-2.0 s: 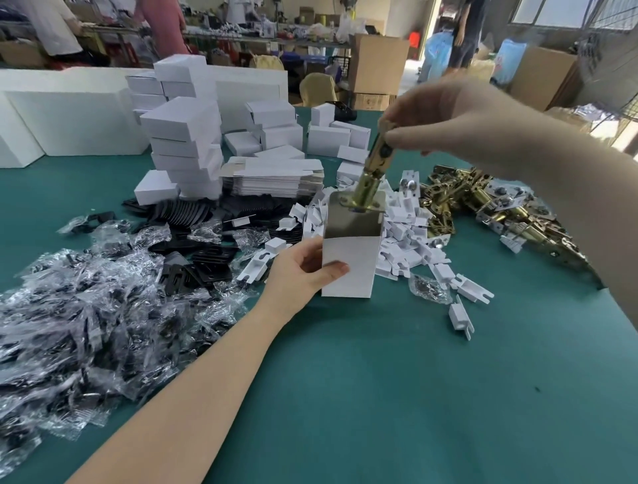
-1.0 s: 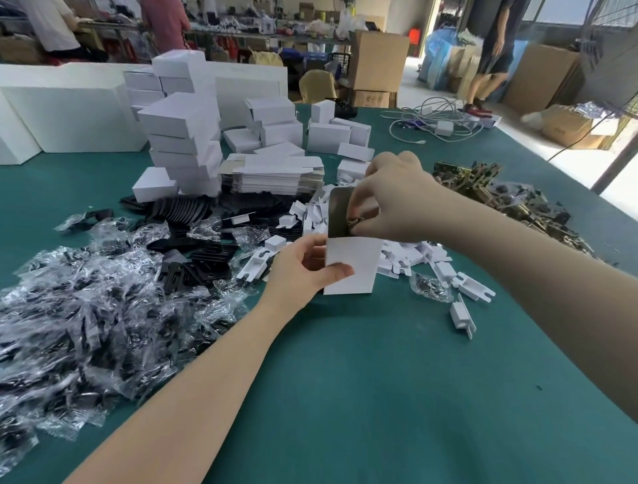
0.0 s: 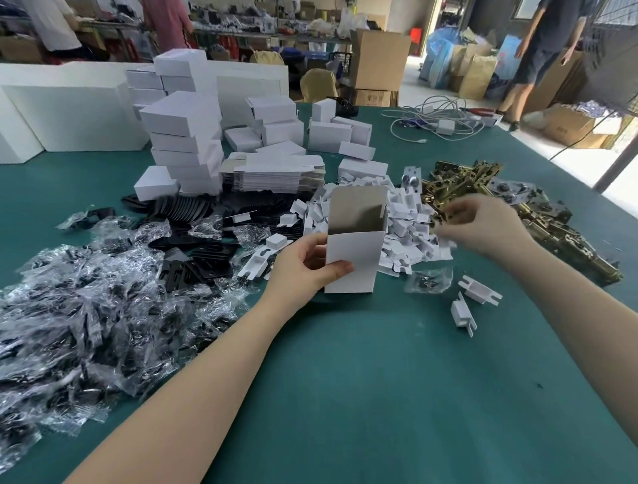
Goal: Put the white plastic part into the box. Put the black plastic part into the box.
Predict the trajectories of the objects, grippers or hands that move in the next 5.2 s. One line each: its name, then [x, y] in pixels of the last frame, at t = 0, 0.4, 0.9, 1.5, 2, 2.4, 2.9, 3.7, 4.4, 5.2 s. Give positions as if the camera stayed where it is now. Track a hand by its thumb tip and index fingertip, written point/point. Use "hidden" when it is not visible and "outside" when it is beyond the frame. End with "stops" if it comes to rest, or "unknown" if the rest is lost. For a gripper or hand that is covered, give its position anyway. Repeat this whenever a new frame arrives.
white plastic part: [440, 234] [366, 203] hidden hidden hidden hidden hidden hidden hidden hidden
black plastic plate: hidden hidden hidden hidden hidden hidden hidden [207, 224] [205, 215] [232, 183]
left hand: [355, 264]/[348, 237] [351, 264]/[347, 240] [352, 262]/[348, 241] [349, 253]/[334, 225] [212, 216]/[205, 207] [188, 213]/[192, 212] [219, 258]/[228, 245] [198, 222]/[208, 225] [204, 212]/[202, 208] [238, 171]/[250, 178]
right hand: [430, 228]/[438, 210] [365, 212]/[361, 177] [381, 230]/[374, 227] [354, 247]/[363, 234] [344, 260]/[359, 237] [345, 258]/[357, 240] stops

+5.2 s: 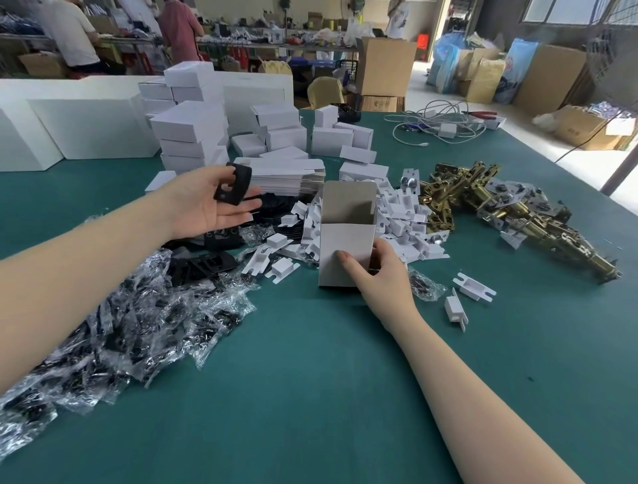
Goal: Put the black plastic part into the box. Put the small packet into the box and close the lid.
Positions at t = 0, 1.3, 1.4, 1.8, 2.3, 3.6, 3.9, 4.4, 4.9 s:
black plastic plate: [234, 185] [357, 212] [357, 212] [355, 204] hidden hidden hidden hidden hidden
small clear packet of screws: hidden hidden hidden hidden hidden [163, 261] [166, 239] [258, 190] [343, 204]
left hand: [240, 173]/[251, 180] [352, 206]/[365, 198] [353, 204]/[372, 196] [349, 200]/[370, 193] [346, 208]/[369, 214] [160, 261]/[157, 257] [161, 220]/[154, 224] [256, 179]/[262, 176] [346, 191]/[353, 181]

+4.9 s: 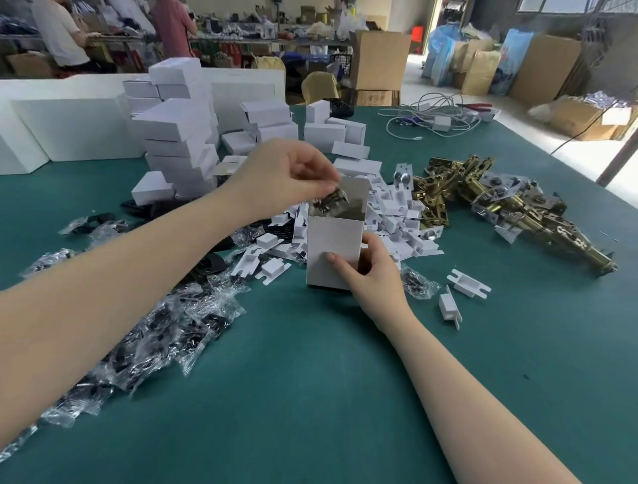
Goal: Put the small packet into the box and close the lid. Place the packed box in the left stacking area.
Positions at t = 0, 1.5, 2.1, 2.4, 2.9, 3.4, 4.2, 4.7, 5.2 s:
white cardboard box: [335, 244] [332, 241] [329, 243] [327, 249] [327, 250] [327, 250] [330, 247] [326, 229] outside
left hand: [334, 188]/[341, 177] [314, 233]/[302, 209] [309, 217]/[319, 212] [308, 218]/[317, 204] [310, 233]/[313, 220] [310, 223]/[314, 216] [324, 271]/[319, 239] [318, 246]/[308, 218] [41, 60]/[76, 73]
right hand: [328, 254]/[343, 237] [327, 258]/[351, 211] [349, 214]/[356, 197] [352, 222]/[345, 208] [343, 236]/[345, 223] [343, 222]/[345, 213] [325, 277]/[333, 238] [328, 255]/[343, 217] [338, 246]/[329, 243]

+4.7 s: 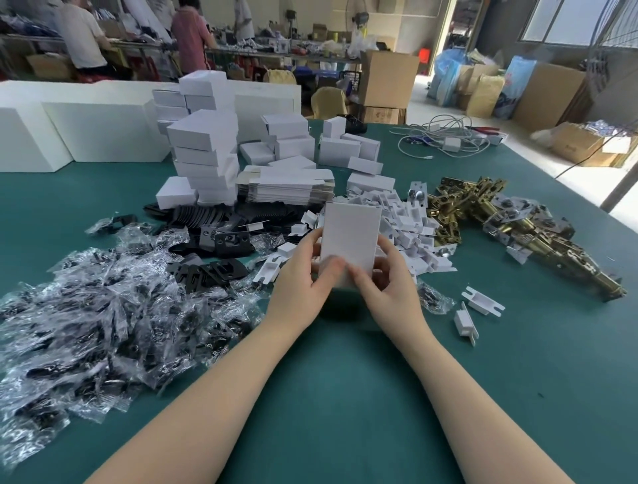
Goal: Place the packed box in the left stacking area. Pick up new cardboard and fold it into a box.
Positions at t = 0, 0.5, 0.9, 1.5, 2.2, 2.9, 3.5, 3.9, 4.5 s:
white cardboard box: [350, 242] [67, 22] [200, 103] [196, 108] [192, 112] stops
white folding cardboard box blank: hidden hidden hidden [290, 167] [314, 115] [333, 217] [342, 233] [348, 228] [339, 232]
left hand: [341, 258]/[331, 230] [98, 72]/[125, 85] [174, 93]/[177, 99] [240, 47]/[235, 37] [293, 115]/[293, 132] [339, 263]/[354, 251] [339, 265]/[342, 243] [337, 254]/[344, 243] [338, 266]/[322, 221]
right hand: [350, 267]/[367, 231] [358, 259]/[350, 256] [349, 264]/[345, 260] [344, 269]/[342, 267] [346, 267]/[344, 268] [338, 268]/[333, 239] [349, 267]/[365, 237] [352, 263]/[369, 236] [348, 264]/[356, 246]

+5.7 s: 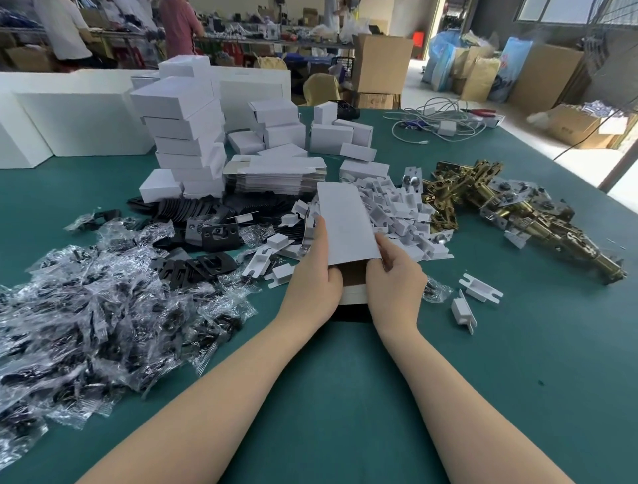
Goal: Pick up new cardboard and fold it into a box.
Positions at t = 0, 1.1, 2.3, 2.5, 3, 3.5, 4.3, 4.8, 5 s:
white folding cardboard box blank: [348, 232] [353, 246] [372, 239] [346, 220] [349, 220] [344, 226] [348, 232] [342, 230] [347, 227]
left hand: [325, 269]/[325, 210] [336, 246]/[335, 234] [335, 243]/[340, 243] [318, 237]/[324, 233] [349, 258]/[328, 208] [325, 241]/[333, 225] [341, 257]/[335, 236] [328, 247]/[325, 231] [325, 252]/[332, 230]
right hand: [374, 256]/[369, 229] [377, 231]/[370, 260] [403, 231]/[399, 260] [368, 241]/[365, 249] [353, 246]/[373, 211] [365, 239]/[366, 226] [368, 254]/[371, 239] [362, 273]/[351, 256] [363, 263]/[358, 252]

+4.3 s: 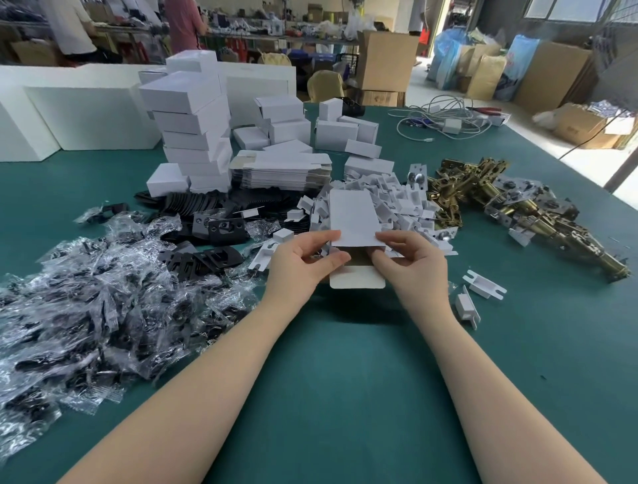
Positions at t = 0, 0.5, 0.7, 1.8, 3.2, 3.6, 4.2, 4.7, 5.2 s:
white folding cardboard box blank: [354, 228] [347, 225] [352, 223] [358, 220] [360, 209] [321, 250] [316, 257] [312, 256] [305, 248]
left hand: [347, 252]/[340, 231] [333, 242]/[331, 226] [330, 247]/[337, 225] [335, 256]/[349, 232] [364, 266]/[345, 210] [340, 281]/[357, 213] [341, 273]/[338, 220] [331, 270]/[333, 219] [318, 255]/[314, 205]
right hand: [373, 249]/[376, 234] [367, 268]/[357, 251] [368, 258]/[363, 247] [369, 244]/[370, 235] [382, 231]/[397, 221] [363, 239]/[371, 224] [371, 236]/[373, 220] [366, 242]/[365, 221] [341, 255]/[352, 217]

